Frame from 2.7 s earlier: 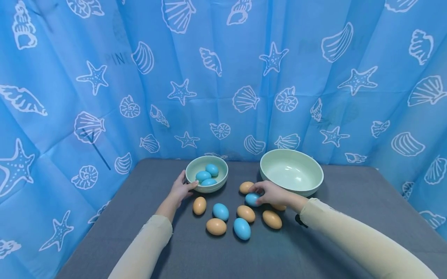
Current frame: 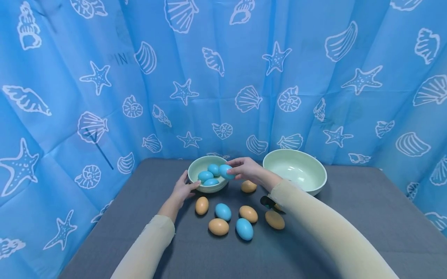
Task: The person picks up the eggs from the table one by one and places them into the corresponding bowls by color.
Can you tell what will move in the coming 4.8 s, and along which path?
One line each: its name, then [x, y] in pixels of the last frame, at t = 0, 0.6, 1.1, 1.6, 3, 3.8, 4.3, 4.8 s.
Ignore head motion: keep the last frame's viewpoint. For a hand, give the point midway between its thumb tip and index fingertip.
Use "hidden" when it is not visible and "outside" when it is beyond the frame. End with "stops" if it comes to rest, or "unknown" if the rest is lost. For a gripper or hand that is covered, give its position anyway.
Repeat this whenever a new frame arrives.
blue egg: [226, 171] [213, 171] [214, 172] [213, 173] [213, 177] stops
right hand: [230, 168] [217, 168] [216, 169] [216, 171] [219, 174] [224, 167] [234, 174] [241, 192]

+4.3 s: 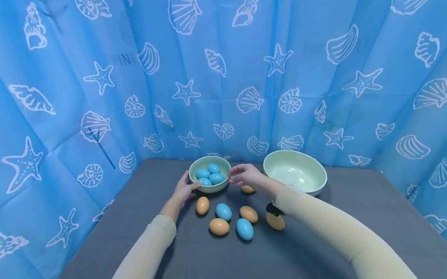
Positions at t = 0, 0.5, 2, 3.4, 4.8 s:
blue egg: [244, 229] [244, 229] [243, 229] [238, 208] [226, 175]
right hand: [235, 175] [242, 193] [245, 229] [241, 207] [229, 173]

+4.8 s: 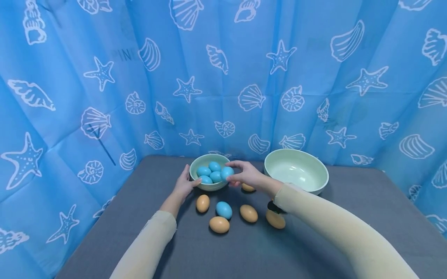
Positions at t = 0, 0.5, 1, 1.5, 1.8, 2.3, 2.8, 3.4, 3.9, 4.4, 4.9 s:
blue egg: [227, 174] [219, 173] [215, 176] stops
blue egg: [223, 210] [223, 210] [223, 210] [223, 210] [223, 210] [223, 210] [223, 210] [223, 207] [222, 199] [221, 193] [220, 179]
right hand: [230, 171] [222, 170] [219, 173] [225, 174] [226, 184] [226, 201] [224, 210] [225, 209] [224, 200] [223, 193] [223, 178]

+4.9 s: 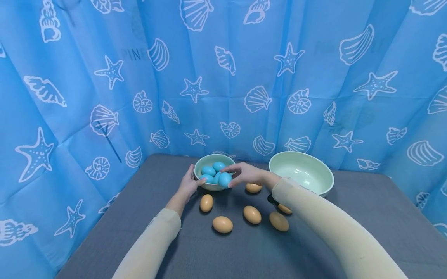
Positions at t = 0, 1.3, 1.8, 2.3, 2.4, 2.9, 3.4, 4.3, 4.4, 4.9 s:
blue egg: [225, 180] [218, 167] [216, 169] stops
right hand: [228, 178] [220, 165] [219, 166] [223, 164] [226, 165] [244, 163] [277, 161] [329, 166] [333, 169] [341, 181]

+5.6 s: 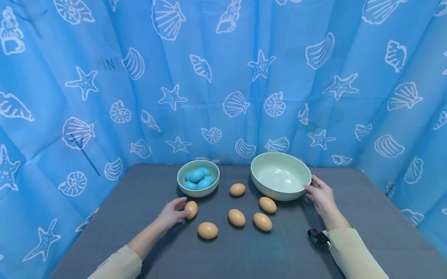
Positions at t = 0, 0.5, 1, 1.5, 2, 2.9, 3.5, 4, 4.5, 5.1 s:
brown egg: [191, 209] [191, 209] [191, 209] [190, 207] [197, 202] [222, 191] [231, 193] [241, 190] [254, 182] [263, 174]
left hand: [193, 205] [194, 205] [195, 208] [194, 206] [201, 199] [226, 189] [235, 190] [245, 186] [258, 179] [268, 171]

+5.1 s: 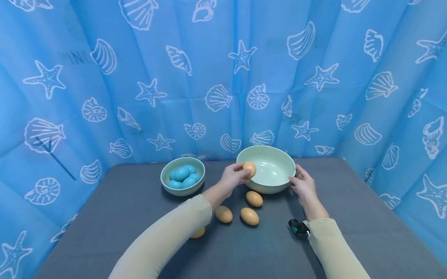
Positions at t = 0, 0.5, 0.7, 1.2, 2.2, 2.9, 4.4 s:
brown egg: [249, 170] [255, 162] [260, 160] [267, 169] [265, 173] [273, 175] [273, 175]
left hand: [253, 166] [260, 160] [265, 159] [271, 167] [263, 167] [247, 163] [227, 182]

